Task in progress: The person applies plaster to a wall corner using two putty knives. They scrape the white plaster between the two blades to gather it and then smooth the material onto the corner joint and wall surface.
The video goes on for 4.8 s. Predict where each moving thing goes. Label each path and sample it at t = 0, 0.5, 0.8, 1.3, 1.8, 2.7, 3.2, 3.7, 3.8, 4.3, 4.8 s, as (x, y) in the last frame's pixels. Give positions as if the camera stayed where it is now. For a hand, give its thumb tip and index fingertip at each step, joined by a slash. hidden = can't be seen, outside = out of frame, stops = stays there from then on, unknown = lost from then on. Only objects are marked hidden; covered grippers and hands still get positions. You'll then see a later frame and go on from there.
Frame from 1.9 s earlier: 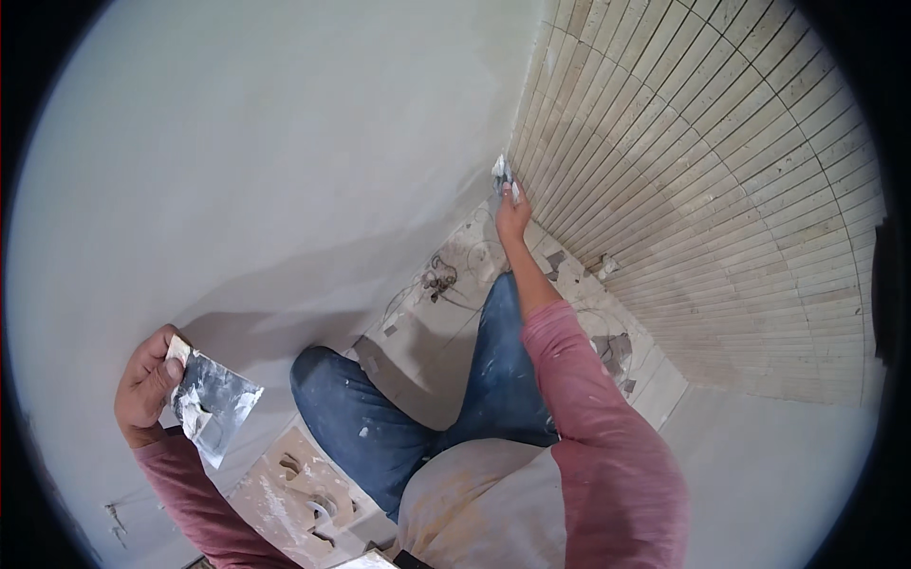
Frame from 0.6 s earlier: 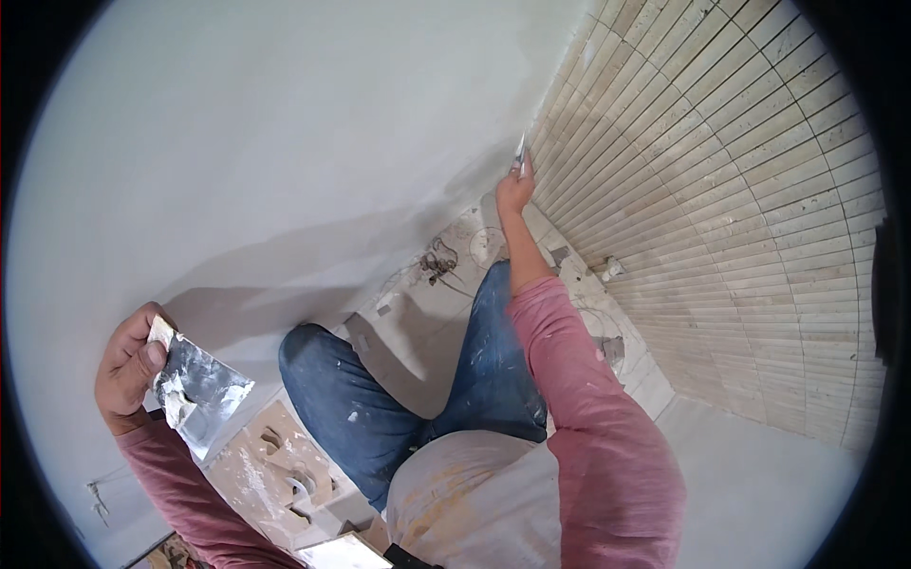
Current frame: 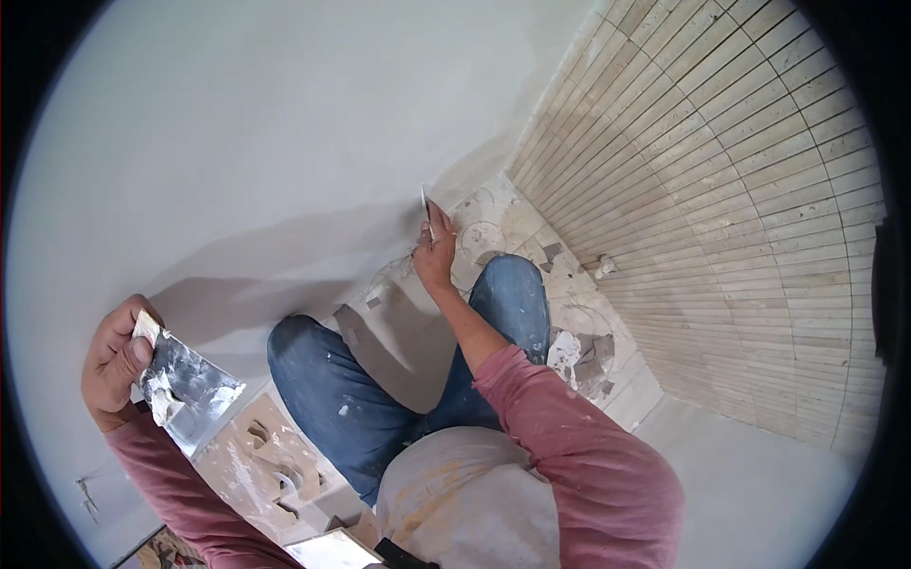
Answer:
wide steel putty knife: (185, 385) (181, 393) (178, 400) (175, 408) (175, 405) (170, 408) (168, 407) (165, 402) (165, 401) (171, 404) (172, 397)
steel putty knife: (426, 208) (471, 216) (461, 219) (458, 219) (456, 202) (455, 220) (460, 199) (454, 220) (451, 221) (459, 210) (434, 176)
left hand: (139, 343)/(147, 340) (141, 350)/(148, 346) (138, 357)/(144, 357) (133, 360)/(145, 365) (134, 357)/(146, 359) (132, 355)/(139, 358) (135, 357)/(142, 359) (134, 354)/(137, 353) stops
right hand: (429, 226)/(432, 199) (478, 212)/(481, 212) (469, 211)/(469, 211) (460, 206)/(461, 209) (455, 194)/(454, 198) (460, 211)/(460, 211) (470, 187)/(464, 192) (451, 220)/(451, 224) (457, 217)/(452, 224) (469, 198)/(464, 199) (429, 188)/(440, 177)

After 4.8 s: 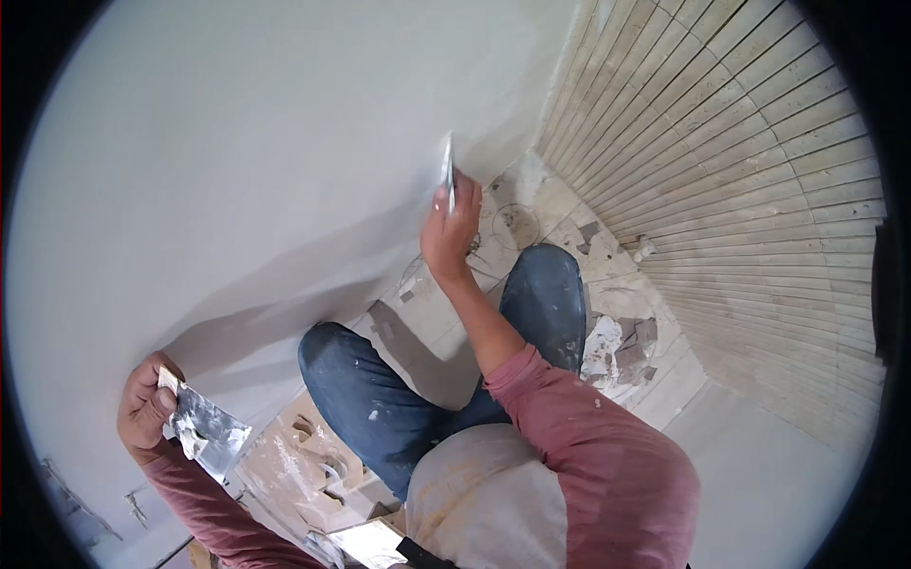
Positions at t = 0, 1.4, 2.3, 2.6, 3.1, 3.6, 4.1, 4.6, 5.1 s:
steel putty knife: (448, 169) (532, 141) (505, 175) (491, 198) (514, 149) (483, 158) (484, 199) (424, 194) (491, 181)
right hand: (444, 183)/(456, 169) (529, 143)/(533, 134) (490, 180)/(496, 171) (501, 180)/(496, 187) (530, 136)/(515, 140) (487, 169)/(484, 163) (492, 184)/(489, 191) (420, 209)/(429, 196) (504, 165)/(496, 168)

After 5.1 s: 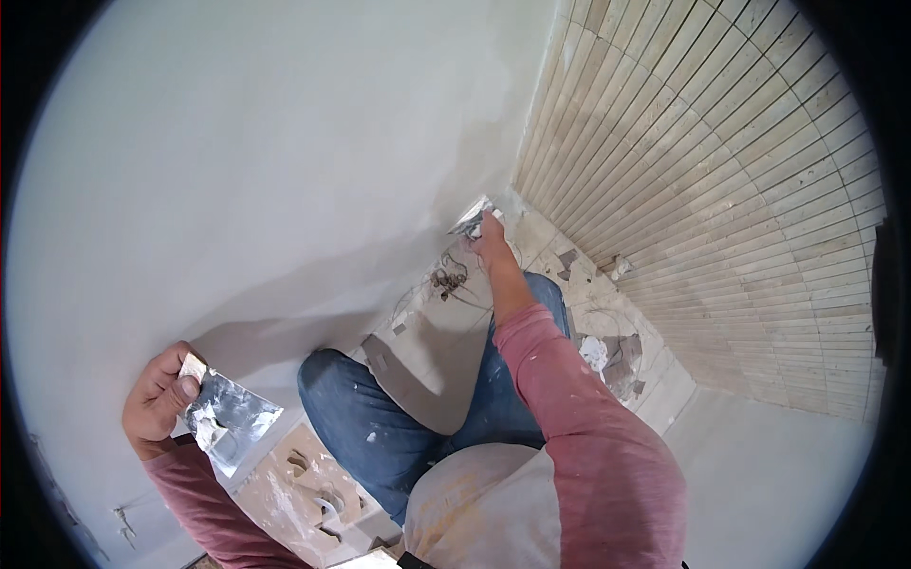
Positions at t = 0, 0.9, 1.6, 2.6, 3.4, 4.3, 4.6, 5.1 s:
wide steel putty knife: (226, 415) (225, 413) (231, 414) (235, 406) (235, 406) (253, 379) (346, 341) (359, 356)
steel putty knife: (475, 218) (513, 161) (503, 173) (517, 8) outside (460, 140) (443, 240) (408, 339)
left hand: (191, 379)/(195, 380) (189, 381)/(194, 378) (194, 379)/(199, 378) (201, 373)/(216, 369) (198, 378)/(214, 372) (220, 344)/(236, 336) (310, 340)/(319, 324) (327, 366)/(331, 355)
right hand: (487, 202)/(479, 206) (514, 161)/(512, 160) (500, 171)/(496, 164) (512, 16)/outside (556, 11)/outside (485, 159)/(468, 121) (459, 255)/(452, 245) (441, 335)/(395, 339)

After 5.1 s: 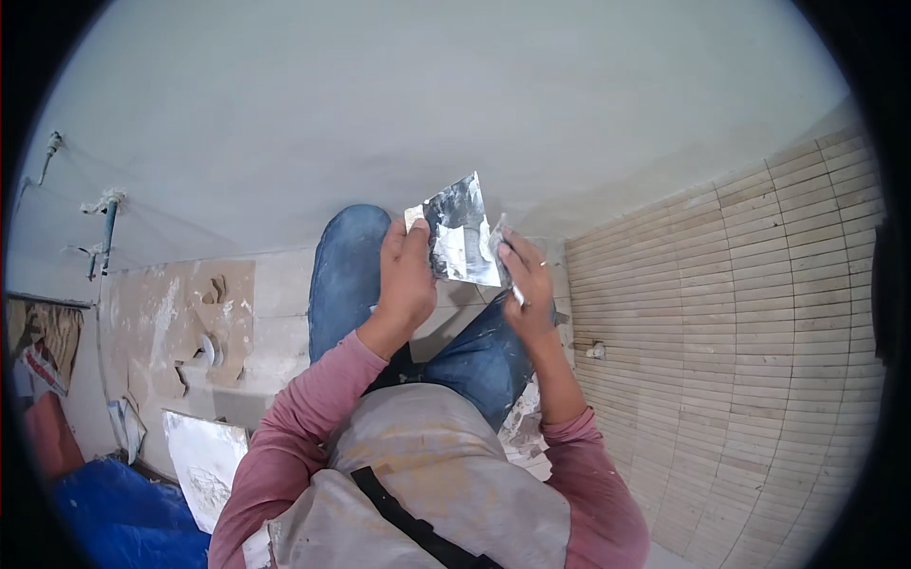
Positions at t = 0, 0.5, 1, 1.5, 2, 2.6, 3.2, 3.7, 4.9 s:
wide steel putty knife: (454, 232) (456, 246) (452, 235) (446, 237) (408, 226) (419, 252) (416, 242) (424, 258) (368, 224)
steel putty knife: (501, 253) (492, 269) (469, 272) (473, 256) (459, 272) (527, 227) (536, 262) (476, 298) (780, 147)
left hand: (421, 216)/(431, 212) (430, 209)/(445, 209) (424, 211)/(434, 208) (428, 215)/(434, 218) (376, 214)/(390, 207) (389, 227)/(406, 219) (384, 205)/(403, 200) (404, 217)/(419, 218) (346, 199)/(355, 197)
right hand: (515, 272)/(507, 242) (519, 296)/(485, 282) (494, 302)/(465, 290) (496, 279)/(463, 264) (469, 299)/(454, 272) (539, 224)/(527, 206) (534, 266)/(541, 246) (501, 324)/(472, 313) (779, 167)/(791, 146)

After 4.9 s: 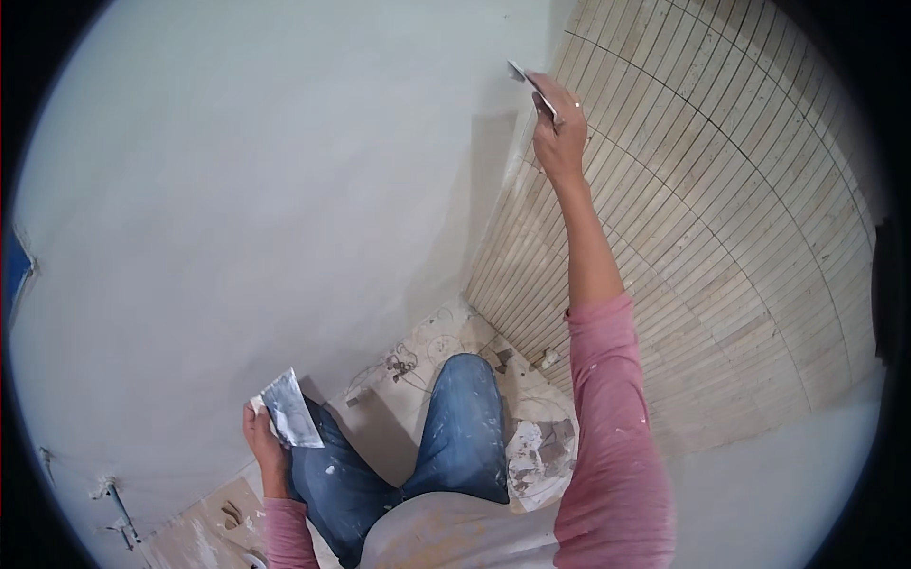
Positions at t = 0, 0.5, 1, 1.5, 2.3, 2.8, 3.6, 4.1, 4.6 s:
steel putty knife: (530, 84) (507, 92) (483, 179) (551, 104) (545, 94) (490, 81) (540, 65) (555, 97) (460, 108)
left hand: (260, 403)/(265, 397) (273, 416)/(276, 414) stops
right hand: (544, 99)/(536, 72) (525, 121)/(500, 86) (504, 195)/(488, 166) (552, 100)/(555, 99) (543, 99)/(546, 88) (494, 96)/(506, 79) (537, 58)/(535, 59) (556, 91)/(556, 93) (473, 120)/(465, 102)

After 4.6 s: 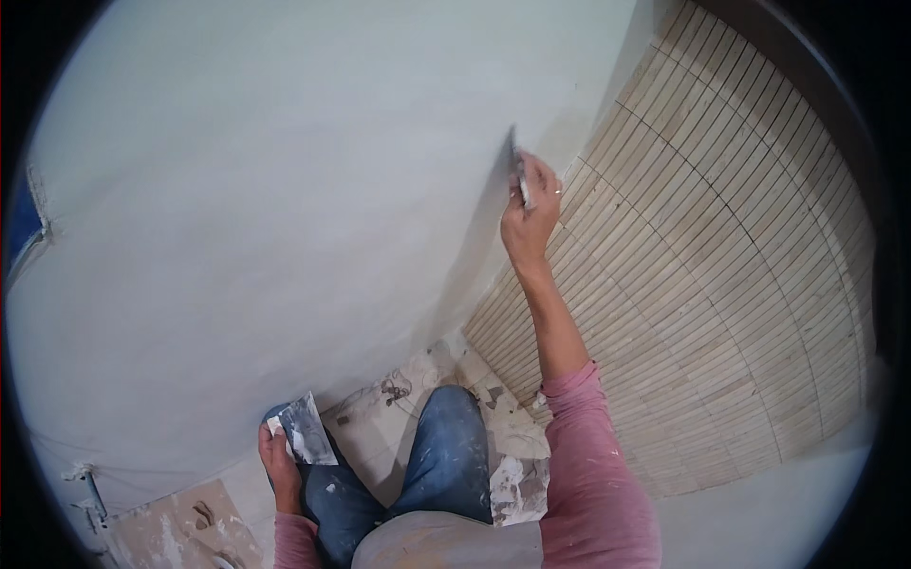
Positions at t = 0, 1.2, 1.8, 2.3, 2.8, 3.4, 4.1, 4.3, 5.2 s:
steel putty knife: (517, 161) (578, 181) (516, 180) (568, 187) (501, 177) (541, 196) (569, 183) (569, 178) (573, 170)
right hand: (526, 174)/(522, 156) (577, 180)/(574, 177) (517, 195)/(523, 174) (566, 188)/(565, 190) (509, 193)/(518, 172) (539, 198)/(542, 191) (569, 184)/(573, 183) (566, 181)/(571, 181) (574, 164)/(578, 166)

